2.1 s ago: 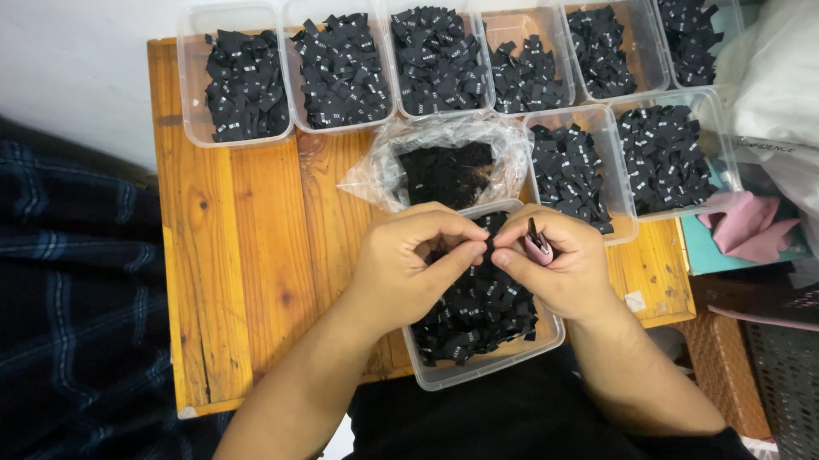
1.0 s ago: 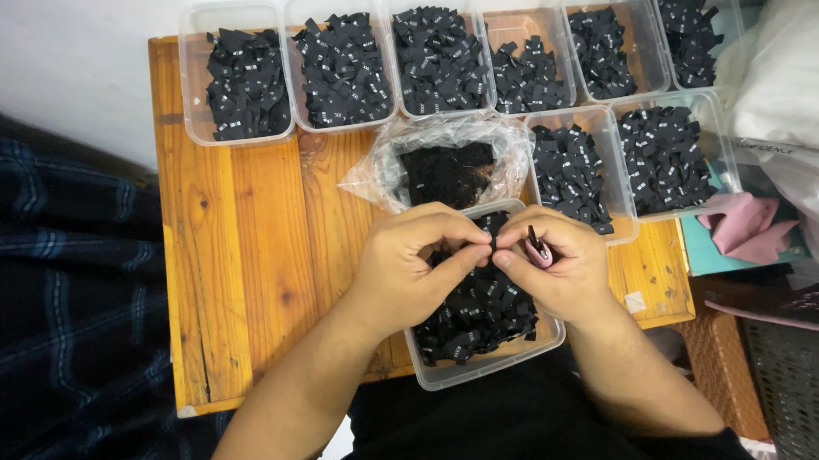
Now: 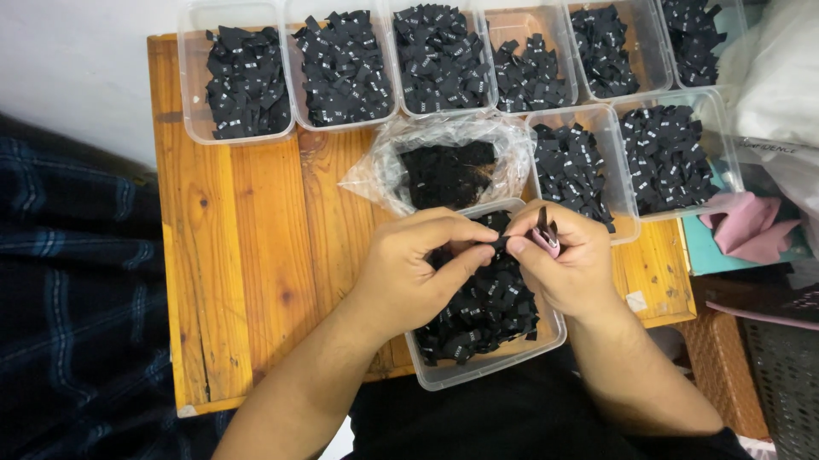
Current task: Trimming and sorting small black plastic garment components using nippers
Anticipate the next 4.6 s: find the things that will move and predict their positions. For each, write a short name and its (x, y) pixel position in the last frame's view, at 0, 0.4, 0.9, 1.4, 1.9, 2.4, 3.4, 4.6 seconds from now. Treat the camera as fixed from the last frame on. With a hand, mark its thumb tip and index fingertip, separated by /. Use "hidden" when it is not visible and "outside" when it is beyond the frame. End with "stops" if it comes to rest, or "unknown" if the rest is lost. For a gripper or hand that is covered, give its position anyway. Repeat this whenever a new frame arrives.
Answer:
pink-handled nippers: (546, 234) (545, 235) (541, 247) (543, 252) (543, 249) (542, 246) (539, 247) (530, 243)
right hand: (506, 238)/(510, 240) (505, 239)/(511, 241) (491, 260)/(505, 223) (490, 264)/(500, 240) (493, 252)/(499, 238) (492, 246)/(496, 234) (492, 248)/(499, 243) (490, 248)/(500, 247)

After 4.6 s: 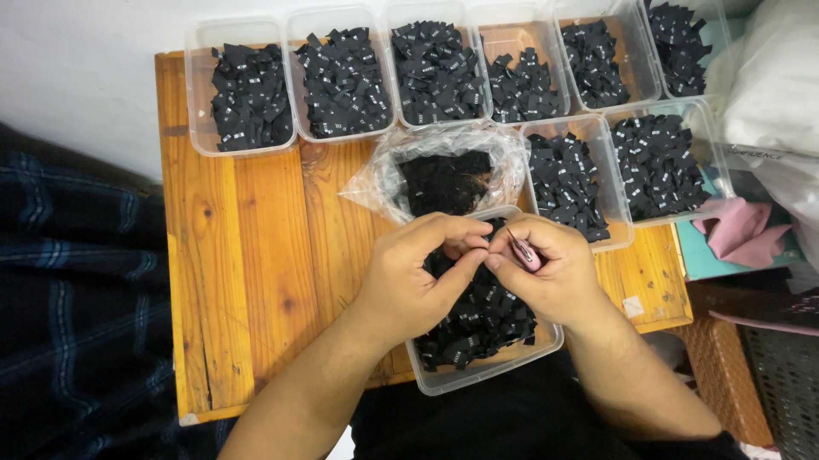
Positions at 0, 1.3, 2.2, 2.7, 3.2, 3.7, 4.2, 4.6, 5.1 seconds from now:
left hand: (488, 249)/(491, 232) (485, 253)/(485, 255) stops

